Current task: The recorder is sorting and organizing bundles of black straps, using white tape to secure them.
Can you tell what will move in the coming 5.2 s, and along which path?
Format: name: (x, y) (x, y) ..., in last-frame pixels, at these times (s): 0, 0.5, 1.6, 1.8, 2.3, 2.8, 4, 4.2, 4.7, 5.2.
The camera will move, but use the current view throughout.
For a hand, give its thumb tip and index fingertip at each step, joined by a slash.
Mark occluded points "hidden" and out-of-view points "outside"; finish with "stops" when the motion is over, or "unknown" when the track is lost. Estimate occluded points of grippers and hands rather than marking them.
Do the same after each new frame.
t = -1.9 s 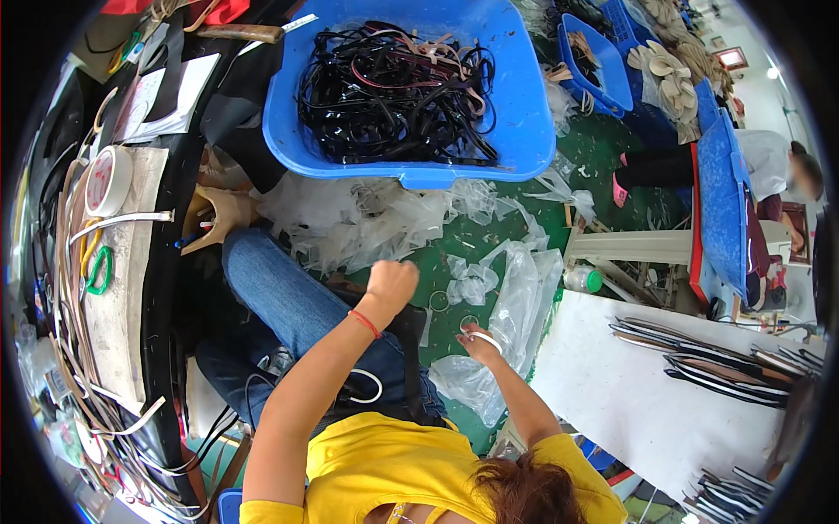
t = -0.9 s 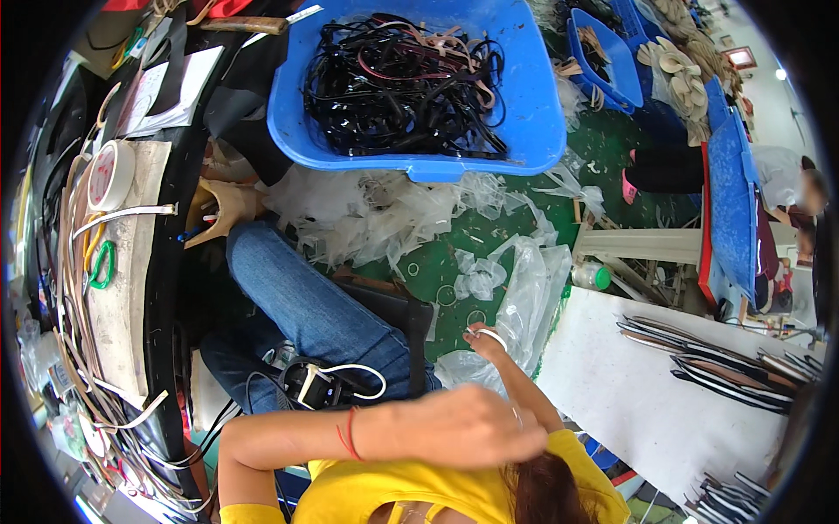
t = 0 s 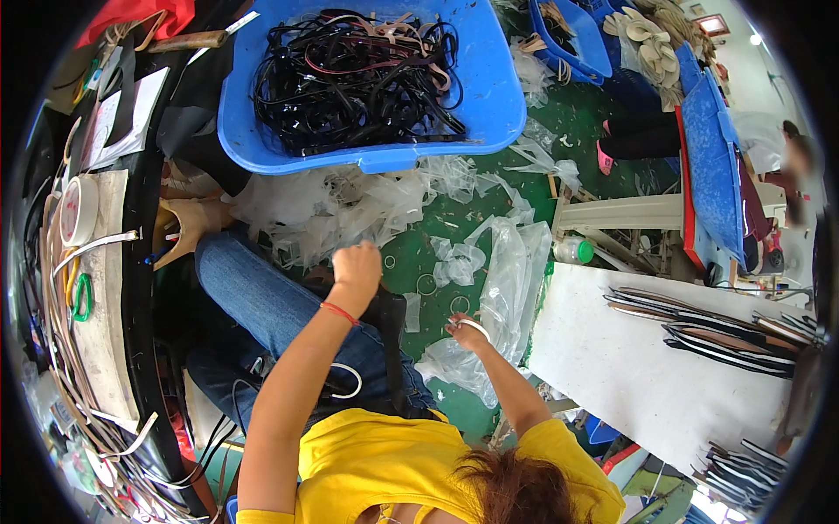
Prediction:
white tape strip: (476, 326) (477, 328) (470, 328) (468, 325) (465, 327) (462, 323) (472, 328) (455, 323) stops
left hand: (372, 256)/(369, 251) (481, 479)/(537, 395) (513, 410)/(577, 351) (500, 405)/(524, 390) (378, 272)/(379, 261) (516, 411)/(535, 339) (403, 259)/(395, 254) (494, 392)/(507, 339) (446, 330)/(425, 341) (348, 232)/(341, 233)
right hand: (449, 329)/(451, 321) (446, 330)/(453, 324) (440, 331)/(447, 325) (440, 327)/(444, 324) (436, 329)/(439, 326) (440, 328)/(444, 322) (440, 327)/(444, 325) (428, 330)/(435, 323) stops

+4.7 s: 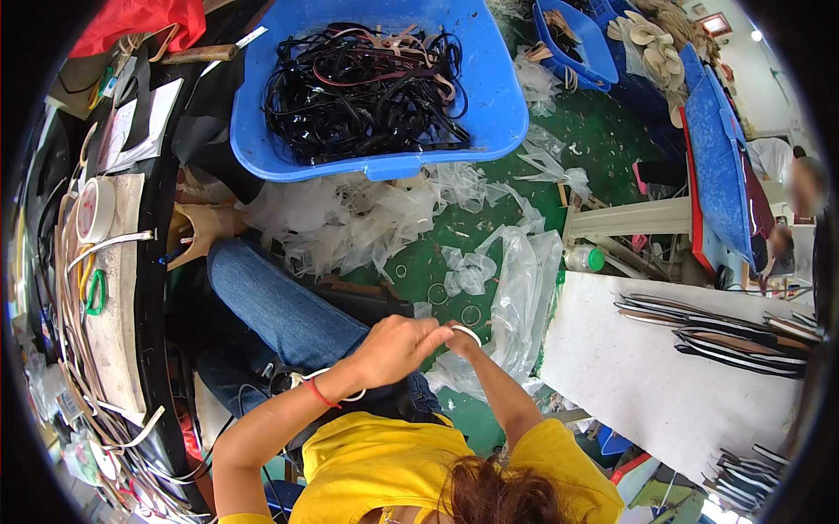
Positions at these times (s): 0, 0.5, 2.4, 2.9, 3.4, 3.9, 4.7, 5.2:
white tape strip: (468, 331) (469, 332) (413, 156) (338, 110) hidden hidden (356, 110) hidden
tangled bunch of black straps: (364, 94) (364, 94) (364, 94) (375, 86) (361, 12) (335, 61) (383, 87) (343, 48)
left hand: (448, 333)/(428, 344) (356, 238)/(349, 239) unknown
right hand: (436, 336)/(442, 329) (441, 335)/(445, 335) (378, 138)/(387, 120) (315, 121)/(315, 94) unknown

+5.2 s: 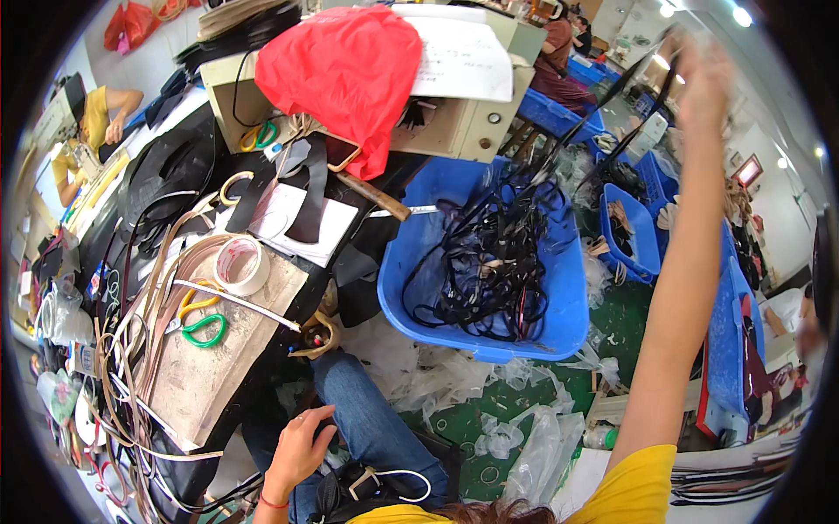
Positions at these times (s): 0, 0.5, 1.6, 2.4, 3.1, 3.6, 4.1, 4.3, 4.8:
white tape strip: (711, 59) hidden hidden (511, 287) (452, 270) (520, 287) (511, 337) (508, 323) (592, 211)
tangled bunch of black straps: (490, 255) (532, 331) (520, 316) (486, 274) (481, 271) (463, 276) (502, 283) stops
long glossy black strap: hidden hidden (759, 246) hidden hidden (472, 258) (437, 307) (466, 289) (370, 161)
left hand: (335, 429)/(332, 410) (394, 427)/(402, 401) (555, 220)/(543, 211) (368, 362)/(367, 345) (370, 389)/(371, 373) (405, 349)/(401, 323) (478, 305)/(489, 316) (451, 279)/(467, 309) (119, 211)/(148, 194)

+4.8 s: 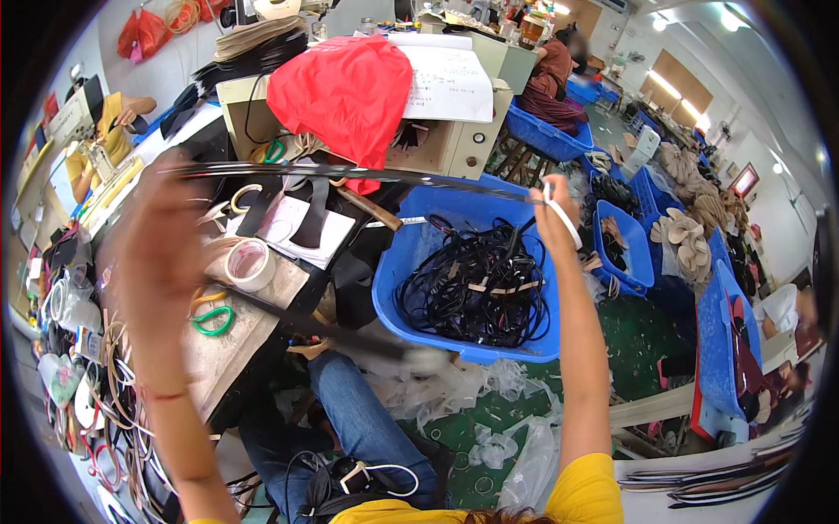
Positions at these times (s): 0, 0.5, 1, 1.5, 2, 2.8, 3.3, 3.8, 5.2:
white tape strip: (562, 217) (639, 55) hidden (501, 217) outside (426, 242) (509, 221) hidden hidden
tangled bunch of black straps: (475, 284) (513, 247) (469, 302) (469, 302) (460, 286) (460, 293) (460, 293) (470, 312) (489, 344)
long glossy black strap: (361, 174) (352, 133) (357, 250) (252, 262) (298, 154) (185, 334) (227, 307) (169, 379) (93, 370)
right hand: (534, 193)/(549, 183) (584, 25)/(595, 25) unknown

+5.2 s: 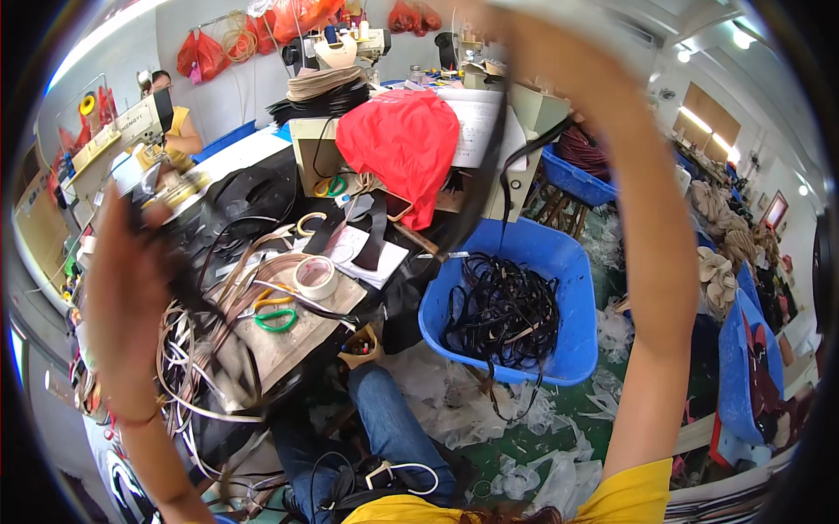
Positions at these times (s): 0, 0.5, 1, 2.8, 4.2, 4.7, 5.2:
white tape strip: hidden (559, 218) (632, 88) (677, 11) (482, 414) (423, 418) (422, 421)
tangled bunch of black straps: (502, 312) (502, 312) (509, 279) (494, 324) stops
long glossy black strap: (210, 299) (243, 304) (369, 213) (386, 209) (398, 426) (386, 424) (383, 430)
left hand: (105, 200)/(145, 179) (97, 303)/(107, 269) unknown
right hand: outside (538, 188)/(543, 160) (611, 41)/(619, 44) outside (446, 416)/(446, 396) (390, 412)/(382, 411) (388, 427)/(370, 407)

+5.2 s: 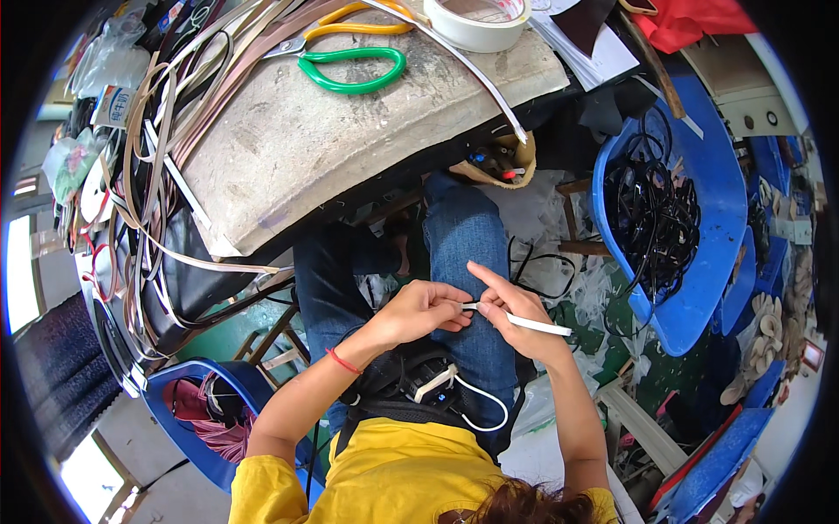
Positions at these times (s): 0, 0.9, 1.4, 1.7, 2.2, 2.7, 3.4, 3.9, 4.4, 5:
white tape strip: (535, 325) (553, 309) (478, 293) (436, 302) (488, 294) (435, 299) (474, 295) (441, 301) (478, 298) (426, 305)
long glossy black strap: (475, 307) (506, 298) (478, 296) (436, 305) (488, 298) (434, 302) (473, 298) (441, 305) (478, 302) (427, 309)
left hand: (459, 306)/(471, 302) (476, 301)/(457, 306) (352, 295)/(345, 302) (254, 322)/(251, 323) (456, 302)/(439, 304) (262, 309)/(256, 315) (406, 303)/(395, 303) (301, 296)/(298, 284) (456, 304)/(443, 303) (445, 266)/(439, 225)
right hand: (485, 309)/(473, 265) (501, 297)/(498, 294) (515, 284)/(496, 293) (515, 281)/(494, 292) (513, 279)/(492, 290) (516, 280)/(493, 290) (518, 277)/(493, 288) (506, 281)/(489, 290) (498, 286)/(504, 282) (541, 370)/(539, 385)

